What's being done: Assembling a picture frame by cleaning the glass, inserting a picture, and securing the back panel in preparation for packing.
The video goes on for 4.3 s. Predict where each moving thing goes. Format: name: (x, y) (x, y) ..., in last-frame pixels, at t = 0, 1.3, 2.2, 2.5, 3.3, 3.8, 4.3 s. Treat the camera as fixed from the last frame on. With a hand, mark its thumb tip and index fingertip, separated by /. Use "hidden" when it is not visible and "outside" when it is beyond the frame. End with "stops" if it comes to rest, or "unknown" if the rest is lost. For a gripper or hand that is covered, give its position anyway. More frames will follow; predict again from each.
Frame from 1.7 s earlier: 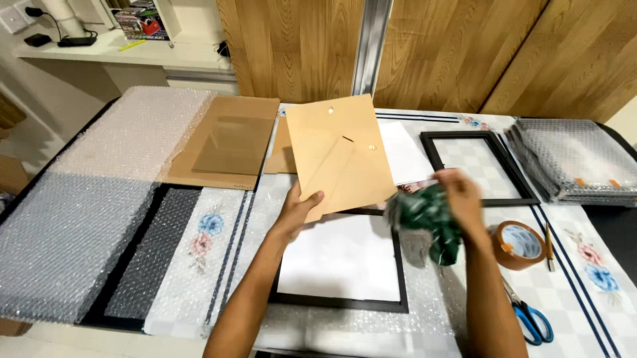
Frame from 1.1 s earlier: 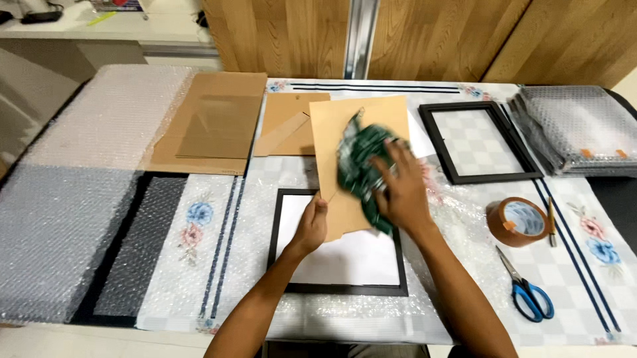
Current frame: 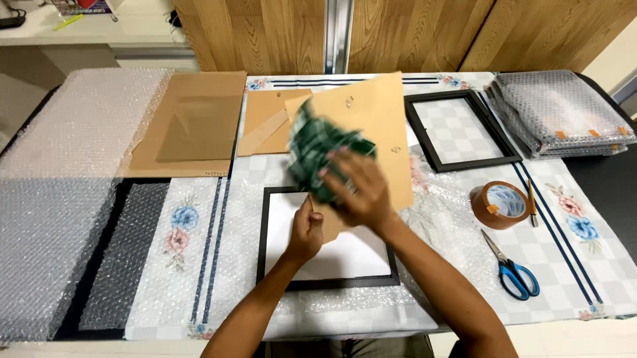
tan backing board with stand: (353, 154) (339, 126) (329, 136) (292, 153) (306, 148) (344, 166) (347, 172)
green plaid cloth: (323, 154) (387, 166) (410, 168) (358, 203) (382, 181) (359, 160) (378, 114)
left hand: (324, 208)/(333, 205) (275, 212)/(310, 190) (261, 191)/(290, 164) (310, 194)/(295, 178) (323, 197)/(304, 174) (347, 227)/(339, 202) (352, 229)/(349, 209)
right hand: (323, 196)/(316, 172) (385, 170)/(388, 169) (408, 165)/(412, 167) (353, 187)/(362, 186) (376, 180)/(393, 169) (373, 183)/(372, 167) (376, 144)/(376, 115)

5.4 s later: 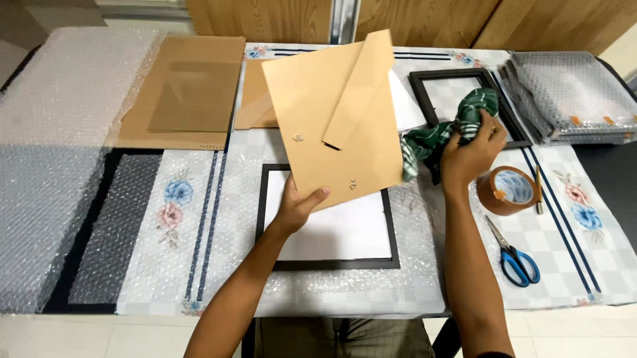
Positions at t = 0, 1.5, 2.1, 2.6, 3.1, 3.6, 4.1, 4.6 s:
tan backing board with stand: (336, 124) (350, 121) (361, 140) (389, 151) (339, 128) (347, 125) (372, 173) (372, 195)
green plaid cloth: (450, 134) (438, 139) (359, 126) (334, 145) (364, 138) (437, 158) (440, 152) (440, 152)
left hand: (328, 188)/(319, 164) (310, 164)/(307, 168) (326, 177)/(321, 159) (344, 192)/(330, 174) (301, 175)/(309, 160) (301, 166)/(309, 166) (320, 188)/(329, 186) (310, 191)/(315, 181)
right hand: (459, 134)/(481, 112) (416, 155)/(446, 127) (368, 163)/(366, 155) (341, 188)/(350, 149) (371, 173)/(380, 143) (445, 128)/(458, 122) (477, 126)/(421, 147) (412, 173)/(396, 164)

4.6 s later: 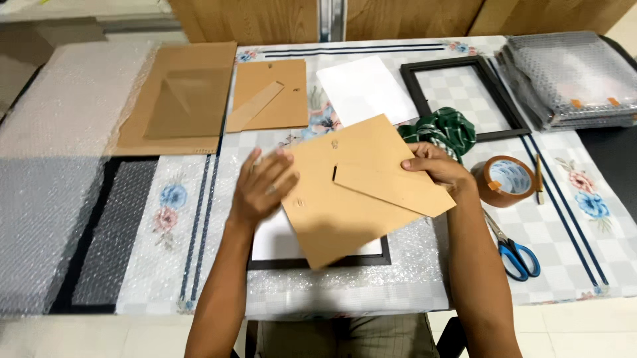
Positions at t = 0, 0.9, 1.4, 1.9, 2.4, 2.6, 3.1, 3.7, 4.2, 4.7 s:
tan backing board with stand: (358, 189) (325, 206) (319, 209) stops
left hand: (294, 187)/(298, 178) (256, 179)/(259, 165) (263, 183)/(262, 166) (263, 183)/(262, 165) (262, 183)/(262, 165) (264, 184)/(262, 165) (264, 185)/(261, 165) (265, 187)/(260, 165) (265, 187)/(264, 164) (260, 169)/(262, 164)
right hand: (400, 165)/(385, 157) (376, 200)/(371, 191) (361, 197)/(367, 181) (359, 202)/(373, 177) (374, 191)/(371, 177) (371, 193)/(371, 176) (369, 193)/(369, 176) (372, 206)/(373, 177) (368, 208)/(373, 179) (368, 179)/(368, 167)

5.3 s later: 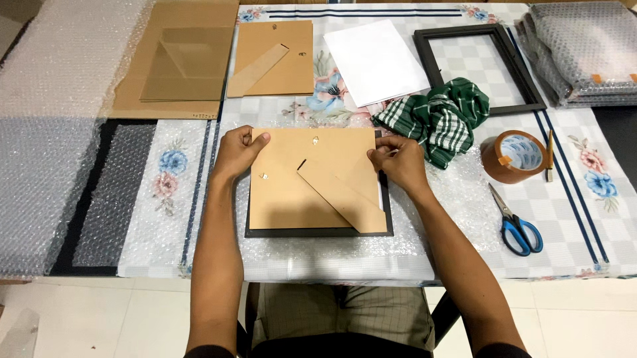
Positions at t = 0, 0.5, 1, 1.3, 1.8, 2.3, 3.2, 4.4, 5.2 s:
left hand: (261, 135)/(258, 141) (273, 144)/(265, 136) (271, 146)/(264, 136) (271, 151)/(267, 140) (275, 157)/(273, 139) (355, 209)/(357, 176) (364, 210)/(365, 181) (363, 210)/(362, 183) (339, 193)/(340, 167)
right hand: (374, 153)/(375, 143) (374, 157)/(377, 146) (375, 159)/(382, 142) (377, 159)/(382, 142) (361, 170)/(373, 140) (382, 182)/(380, 174) (379, 184)/(380, 175) (377, 184)/(379, 175) (351, 199)/(347, 190)

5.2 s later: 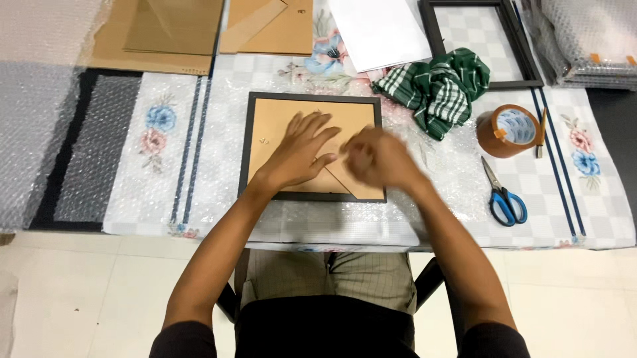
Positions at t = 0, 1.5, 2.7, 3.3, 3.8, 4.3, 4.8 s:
green plaid cloth: (438, 89) (438, 89) (438, 89) (438, 89) (442, 77) (339, 106) (287, 105)
left hand: (336, 158)/(339, 132) (307, 122)/(307, 100) (264, 103)/(264, 94) (261, 105)/(267, 92) (318, 139)/(327, 126) (299, 113)/(303, 101) (255, 95)/(265, 70)
right hand: (348, 163)/(345, 154) (322, 116)/(318, 112) (278, 150)/(255, 148) (306, 127)/(286, 114) (423, 105)/(456, 67) (343, 129)/(340, 103) (301, 126)/(286, 102)

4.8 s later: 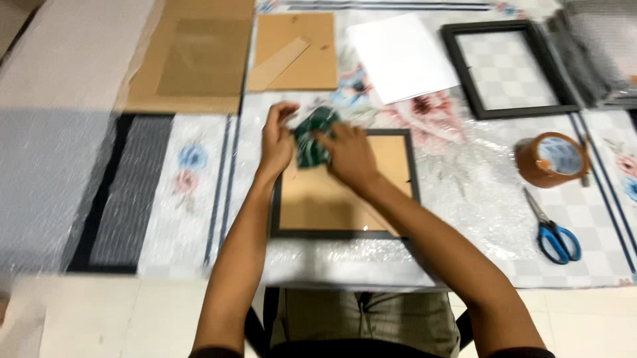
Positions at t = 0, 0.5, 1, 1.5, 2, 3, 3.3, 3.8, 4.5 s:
tan backing board with stand: (344, 184) (344, 184) (344, 184) (344, 184) (344, 184) (344, 184) (346, 183) (351, 172) hidden
green plaid cloth: (315, 137) (292, 146) (319, 185) (347, 187) (375, 148) (447, 114) stops
black picture frame with picture: (344, 184) (344, 184) (344, 184) (344, 182) (348, 186) (344, 184) (345, 183) (350, 172) (358, 172)
left hand: (283, 128)/(294, 105) (241, 106)/(273, 88) (296, 119)/(310, 107) (323, 147)/(323, 133) (322, 154)/(322, 139) (277, 157)/(263, 158) (289, 178)/(276, 168) (286, 173)/(274, 156) (288, 180)/(274, 168)
right hand: (328, 158)/(314, 134) (309, 171)/(291, 145) (322, 227)/(320, 186) (366, 208)/(353, 183) (381, 170)/(388, 151) (418, 162)/(426, 167) (408, 185)/(417, 176) (402, 196)/(427, 170) (418, 179)/(451, 156)

